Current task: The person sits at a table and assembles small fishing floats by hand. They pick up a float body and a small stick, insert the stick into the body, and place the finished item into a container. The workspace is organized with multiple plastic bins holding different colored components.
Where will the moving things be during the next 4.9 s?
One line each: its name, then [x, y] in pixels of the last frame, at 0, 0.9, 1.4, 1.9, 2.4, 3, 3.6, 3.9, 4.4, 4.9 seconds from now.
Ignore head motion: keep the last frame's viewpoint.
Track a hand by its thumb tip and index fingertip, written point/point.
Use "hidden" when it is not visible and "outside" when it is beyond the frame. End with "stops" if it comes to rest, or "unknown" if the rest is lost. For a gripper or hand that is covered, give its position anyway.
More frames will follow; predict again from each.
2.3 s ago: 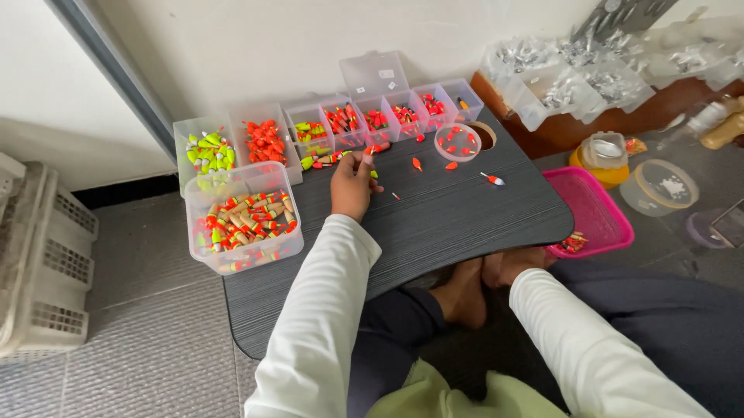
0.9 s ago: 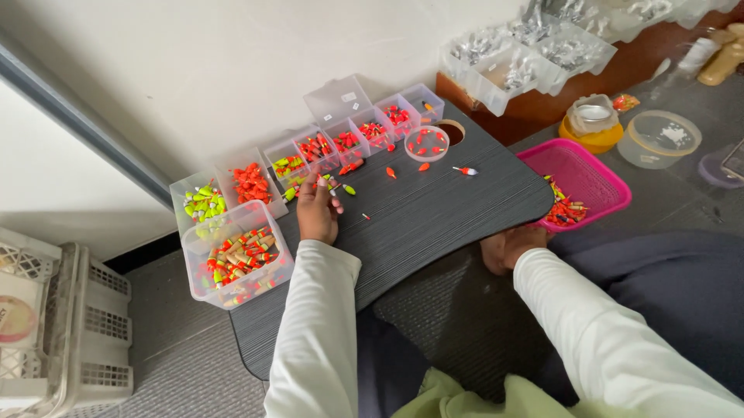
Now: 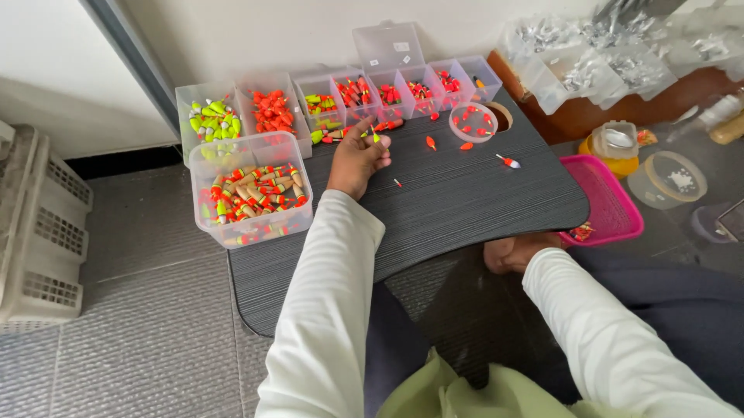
yellow and white float: [374, 137] [381, 138] [379, 128] [377, 122] [389, 126] [399, 136] [392, 128] [392, 130] [393, 133] [387, 131]
left hand: [386, 140]/[371, 119] [392, 142]/[375, 118] [392, 132]/[378, 112] [389, 128]/[376, 108] [388, 139]/[384, 127] [401, 145]/[393, 137] [388, 131]/[392, 141] [381, 125]/[391, 131] [399, 135]/[394, 130] [391, 135]/[388, 129]
right hand: [497, 273]/[518, 240] [393, 252]/[410, 213] [420, 258]/[426, 245] [412, 286]/[408, 268] [404, 119]/[398, 99] [402, 121]/[404, 124] [400, 117]/[403, 133] [399, 114]/[403, 131] [399, 120]/[403, 142] [397, 120]/[398, 129]

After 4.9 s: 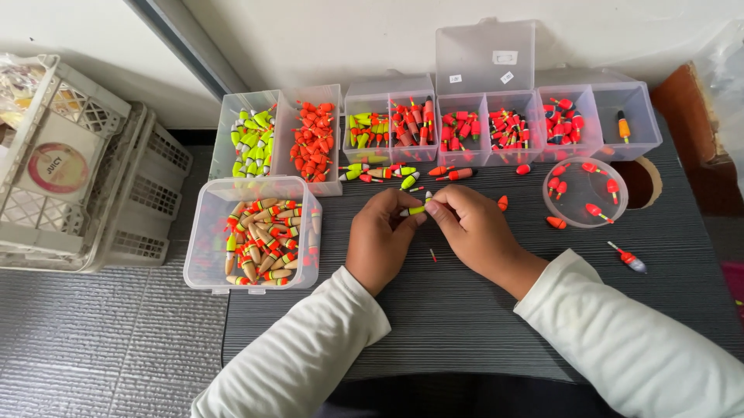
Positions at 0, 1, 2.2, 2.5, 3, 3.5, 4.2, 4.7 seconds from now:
yellow and white float: [409, 181] [409, 181] [431, 204] [432, 195] [424, 197] stops
left hand: [420, 216]/[417, 206] [228, 133]/[211, 130] [418, 199]/[419, 202] [415, 198]/[418, 202] [412, 191]/[414, 198] [411, 190]/[414, 203] [413, 187]/[412, 206] [408, 184]/[412, 205]
right hand: [431, 198]/[432, 209] [448, 198]/[433, 199] [437, 193]/[434, 197] [432, 201]/[432, 188] [431, 203]/[429, 198] [433, 197]/[432, 202] [430, 203]/[429, 185] [428, 206]/[431, 189]

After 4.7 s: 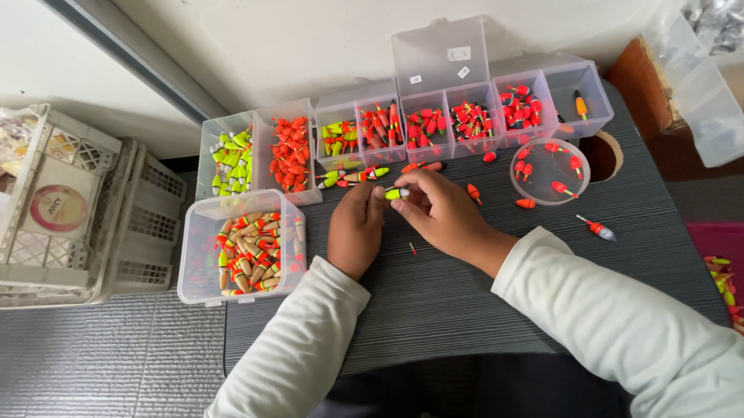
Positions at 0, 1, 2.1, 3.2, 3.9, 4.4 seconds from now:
yellow and white float: [328, 182] [328, 182] [396, 199] [402, 200] stops
left hand: [376, 184]/[384, 203] [220, 136]/[199, 157] [403, 209]/[392, 190] [407, 212]/[399, 198] [391, 192]/[400, 191] [389, 193]/[402, 191]
right hand: [396, 202]/[397, 186] [404, 191]/[405, 213] [405, 196]/[399, 185] [404, 189]/[414, 200] [411, 181]/[419, 194] [409, 181]/[418, 195]

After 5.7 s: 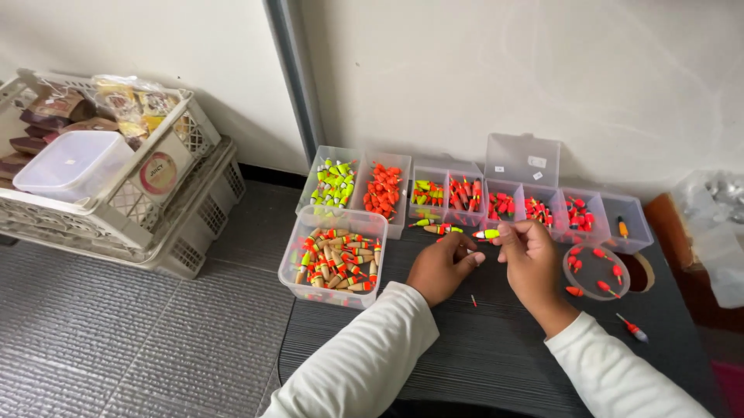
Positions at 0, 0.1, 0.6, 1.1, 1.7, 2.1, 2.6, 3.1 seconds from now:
yellow and white float: [488, 235] [464, 211] hidden hidden hidden hidden hidden hidden
left hand: [478, 258]/[472, 252] [477, 259]/[470, 255] [474, 263]/[472, 258] [468, 276]/[468, 270] [467, 312]/[473, 302] [469, 310]/[466, 306] [468, 313]/[467, 307] [281, 352]/[275, 340]
right hand: [503, 221]/[500, 236] [473, 198]/[474, 212] [441, 203]/[439, 188] [694, 376]/[691, 395] [706, 359]/[706, 382] [700, 361]/[711, 371] [696, 359]/[711, 373] [702, 369]/[714, 388]

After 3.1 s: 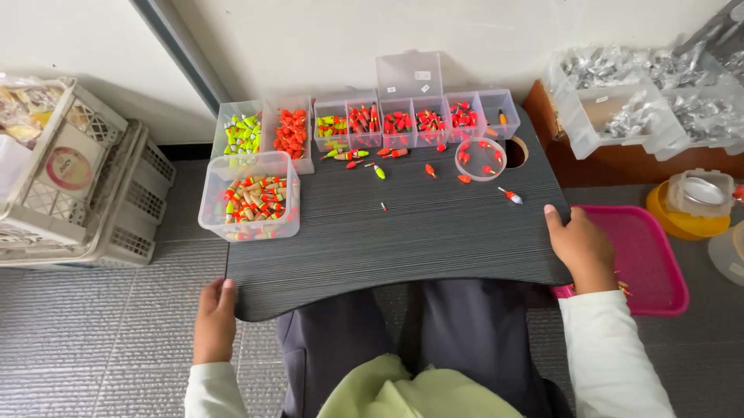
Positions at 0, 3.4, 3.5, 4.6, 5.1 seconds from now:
long red float: [398, 153] [475, 177] [441, 176] [407, 175] [406, 173]
black lap table: [395, 211] [410, 215] stops
left hand: [228, 283]/[225, 280] [319, 220]/[335, 226] [361, 176]/[373, 176] [392, 163]/[392, 177] [393, 163]/[390, 177]
right hand: [551, 206]/[569, 221] [478, 179]/[478, 171] [443, 178]/[444, 168] [417, 165]/[415, 178] [412, 169]/[410, 165]

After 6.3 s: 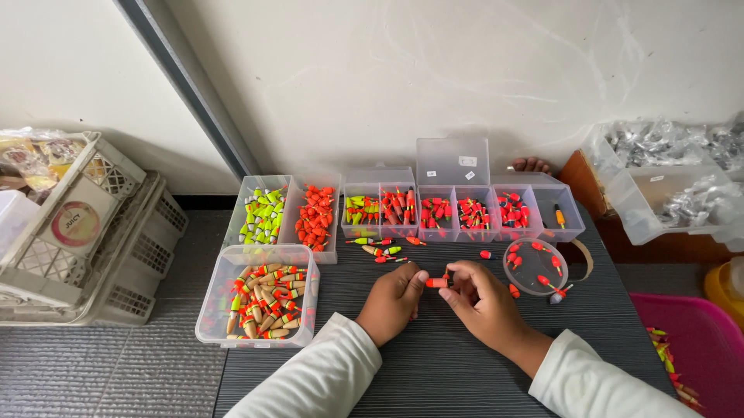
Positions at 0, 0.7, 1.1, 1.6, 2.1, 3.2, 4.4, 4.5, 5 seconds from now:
long red float: [437, 282] [436, 280] [420, 215] hidden hidden hidden hidden hidden hidden
small orange float: [415, 240] [415, 240] [415, 240] [412, 254] [417, 266] stops
left hand: [425, 273]/[416, 296] [425, 279]/[421, 289] [374, 248]/[382, 254] [403, 257]/[403, 251] [407, 257]/[416, 262] [413, 266]/[415, 269] [418, 273]/[416, 265] [419, 275]/[415, 266] [414, 267]/[422, 264]
right hand: [446, 293]/[449, 269] [449, 273]/[445, 284] [416, 224]/[418, 212] [415, 261]/[421, 255] [417, 270]/[414, 262] [425, 256]/[429, 272] stops

